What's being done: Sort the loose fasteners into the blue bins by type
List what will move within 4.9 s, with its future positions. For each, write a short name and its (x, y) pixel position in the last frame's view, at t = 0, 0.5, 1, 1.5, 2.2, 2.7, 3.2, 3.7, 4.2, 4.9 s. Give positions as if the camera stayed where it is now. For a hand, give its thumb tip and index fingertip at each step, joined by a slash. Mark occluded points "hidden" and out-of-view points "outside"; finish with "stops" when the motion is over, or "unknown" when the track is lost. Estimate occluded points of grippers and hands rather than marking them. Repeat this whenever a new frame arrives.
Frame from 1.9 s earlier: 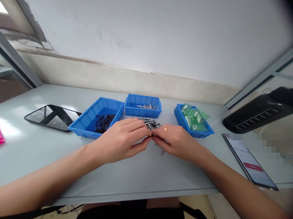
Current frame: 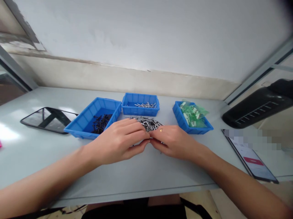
black screw: (151, 138) (148, 130) (149, 129) (150, 135) (149, 139) (149, 129) hidden hidden hidden hidden
black screw: (137, 147) (137, 147) (137, 147) (137, 147) (137, 147) (137, 147) (137, 147) (137, 147) (141, 143) (147, 132)
left hand: (146, 143)/(146, 142) (143, 134)/(144, 133) (143, 134)/(145, 133) (145, 141)/(148, 138) (146, 143)/(145, 145) (143, 132)/(146, 131) (136, 126)/(135, 124) (113, 110)/(108, 108) (138, 145)/(138, 146) (142, 136)/(142, 135)
right hand: (151, 140)/(152, 142) (156, 135)/(151, 133) (156, 134)/(151, 130) (152, 138)/(152, 140) (154, 143)/(149, 139) (155, 134)/(153, 132) (153, 135)/(151, 131) (153, 138)/(148, 135) (150, 145)/(150, 150) (154, 138)/(150, 135)

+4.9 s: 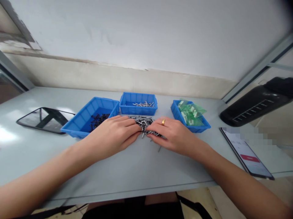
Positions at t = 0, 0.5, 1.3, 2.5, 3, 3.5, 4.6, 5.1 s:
left hand: (139, 136)/(139, 135) (140, 135)/(142, 132) (141, 135)/(143, 132) (143, 137)/(144, 139) (143, 135)/(145, 134) (142, 136)/(145, 134) (130, 120)/(134, 119) (139, 131)/(144, 131)

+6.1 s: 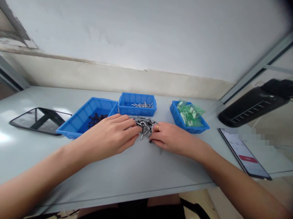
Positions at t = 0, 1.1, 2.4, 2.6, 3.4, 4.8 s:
left hand: (136, 138)/(139, 133) (138, 137)/(135, 136) (139, 139)/(145, 135) (139, 137)/(142, 135) (141, 135)/(144, 135) (142, 144)/(143, 145)
right hand: (153, 141)/(153, 143) (154, 134)/(142, 128) (148, 137)/(148, 138) (151, 135)/(150, 136) (152, 133)/(151, 132) (151, 144)/(147, 142)

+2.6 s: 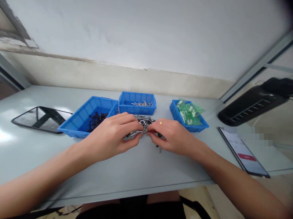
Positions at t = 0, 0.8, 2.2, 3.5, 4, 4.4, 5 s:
silver screw: (145, 131) (145, 130) (145, 139) (144, 132) (144, 136) (144, 136) (146, 131)
left hand: (139, 136)/(142, 133) (141, 134)/(144, 133) (142, 142)/(143, 144) (141, 135)/(145, 133) (141, 138)/(142, 138) (142, 139)/(146, 138) (141, 134)/(145, 134)
right hand: (151, 134)/(150, 135) (152, 131)/(151, 130) (150, 142)/(147, 140) (150, 134)/(149, 136) (148, 141)/(146, 137) (149, 139)/(144, 135) (151, 135)/(150, 133)

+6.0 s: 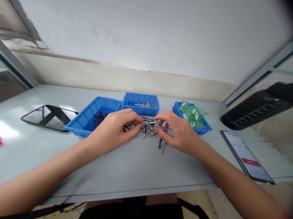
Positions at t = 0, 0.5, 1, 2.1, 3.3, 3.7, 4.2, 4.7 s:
silver screw: hidden hidden hidden hidden (147, 135) (148, 130) (149, 131) (152, 126)
left hand: (140, 126)/(141, 128) (139, 123)/(140, 123) (141, 133)/(143, 130) (133, 136)/(131, 138) (145, 138)/(144, 138) (141, 135)/(141, 132) (143, 136)/(142, 137) (140, 131)/(141, 131)
right hand: (157, 130)/(153, 121) (156, 133)/(150, 130) (159, 122)/(156, 112) (154, 130)/(148, 123) (151, 137)/(153, 140) (154, 133)/(153, 135) (156, 133)/(152, 134) (160, 127)/(155, 127)

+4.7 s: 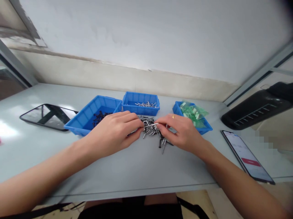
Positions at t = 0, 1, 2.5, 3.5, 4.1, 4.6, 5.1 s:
silver screw: (152, 125) (150, 130) (150, 132) (149, 134) (150, 127) (150, 134) (150, 129)
left hand: (140, 130)/(141, 130) (142, 131)/(143, 132) (144, 138)/(147, 137) (145, 137)/(143, 138) (142, 131)/(144, 130) (144, 139)/(147, 136) (141, 132)/(142, 130)
right hand: (160, 126)/(155, 127) (159, 131)/(156, 132) (152, 134)/(151, 135) (157, 137)/(152, 134) (159, 130)/(154, 128) (152, 137)/(152, 139) (157, 133)/(154, 133)

